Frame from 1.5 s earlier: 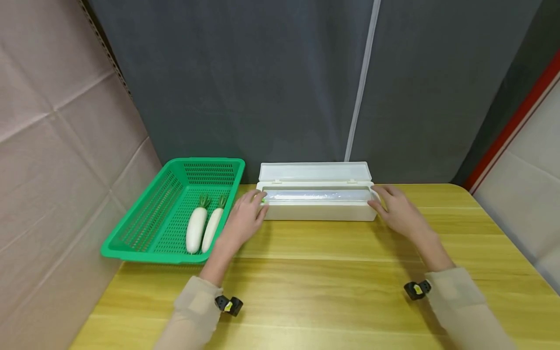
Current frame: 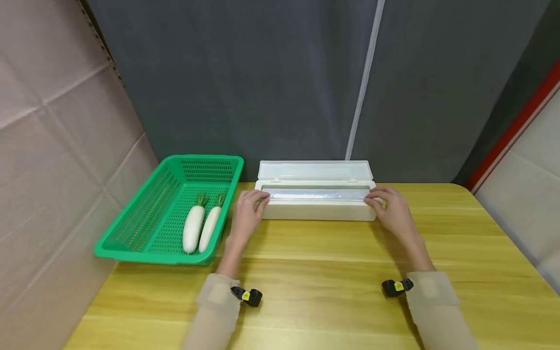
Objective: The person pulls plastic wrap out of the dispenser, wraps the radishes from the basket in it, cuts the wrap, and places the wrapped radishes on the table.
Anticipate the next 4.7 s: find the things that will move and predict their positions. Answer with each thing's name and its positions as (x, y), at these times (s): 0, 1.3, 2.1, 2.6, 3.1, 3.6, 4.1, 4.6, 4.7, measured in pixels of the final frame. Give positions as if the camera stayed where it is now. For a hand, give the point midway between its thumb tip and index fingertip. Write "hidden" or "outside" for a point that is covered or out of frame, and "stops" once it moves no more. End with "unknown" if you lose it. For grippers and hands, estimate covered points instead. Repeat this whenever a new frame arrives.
left hand: (268, 198) (267, 193) (268, 195) (267, 189) (267, 184) (266, 181) (263, 177) (261, 173) (260, 172)
right hand: (368, 200) (372, 191) (372, 191) (372, 186) (373, 180) (374, 176) (379, 173) (384, 168) (385, 167)

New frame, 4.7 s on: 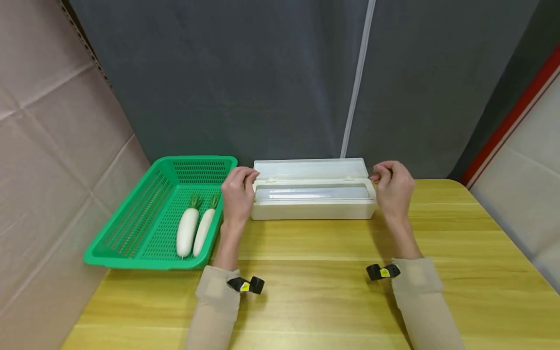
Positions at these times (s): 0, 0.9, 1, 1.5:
left hand: (255, 172) (251, 167) (251, 167) (248, 164)
right hand: (381, 164) (392, 157) (393, 156) (400, 151)

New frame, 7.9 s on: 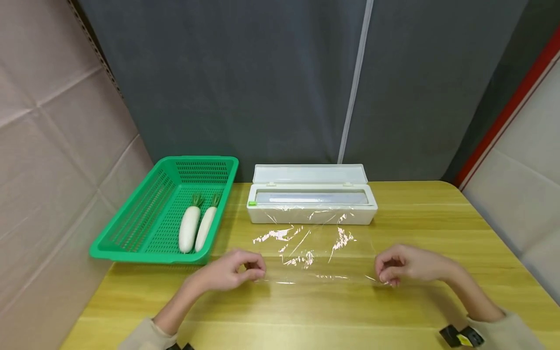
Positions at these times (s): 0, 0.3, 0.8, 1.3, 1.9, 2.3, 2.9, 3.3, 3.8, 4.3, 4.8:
left hand: (263, 280) (264, 291) (261, 307) (265, 297) (265, 276) (262, 259) (235, 225) (215, 212) (201, 205) (193, 209) (186, 219)
right hand: (384, 283) (384, 295) (380, 298) (376, 289) (371, 285) stops

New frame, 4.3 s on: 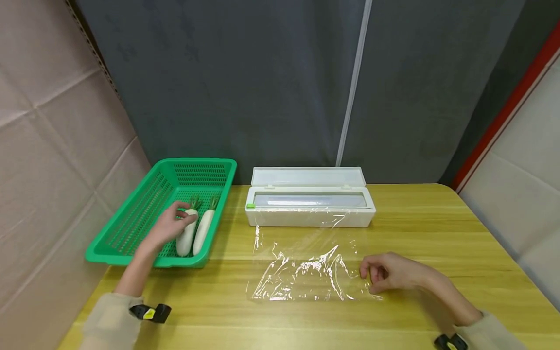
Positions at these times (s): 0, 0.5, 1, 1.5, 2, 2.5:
thick white radish with green leaves: (187, 230) (187, 230) (187, 230) (187, 228) (185, 215) (191, 200)
left hand: (191, 212) (184, 221) (180, 229) (183, 237) (179, 224) (182, 209)

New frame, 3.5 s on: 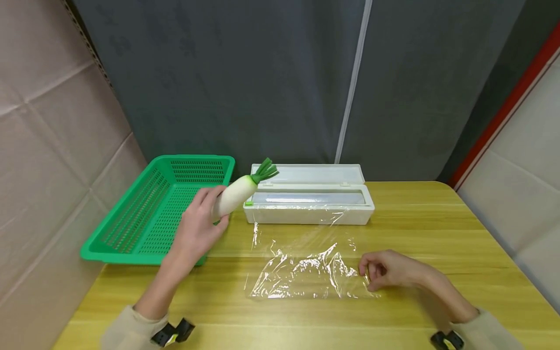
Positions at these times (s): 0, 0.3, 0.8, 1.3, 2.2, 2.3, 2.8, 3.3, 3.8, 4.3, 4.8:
thick white radish with green leaves: (235, 195) (254, 206) (290, 226) (312, 243) (315, 246) (316, 246) (316, 254) (312, 251) (313, 256) (309, 253) (307, 252)
left hand: (223, 204) (244, 213) (280, 233) (301, 246) (307, 247) (307, 248) (305, 256) (301, 254) (296, 257) (294, 253) (284, 251)

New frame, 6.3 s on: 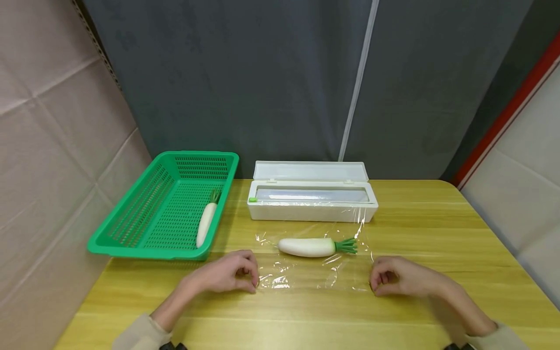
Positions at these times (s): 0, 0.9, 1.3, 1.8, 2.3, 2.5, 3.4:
clear plastic wrap sheet: (313, 254) (313, 243) (313, 236) (313, 234) (314, 233) stops
left hand: (255, 293) (252, 261) (254, 246) (255, 233) (256, 228) stops
right hand: (377, 295) (377, 274) (380, 259) (379, 245) (375, 234) (373, 232) (366, 230)

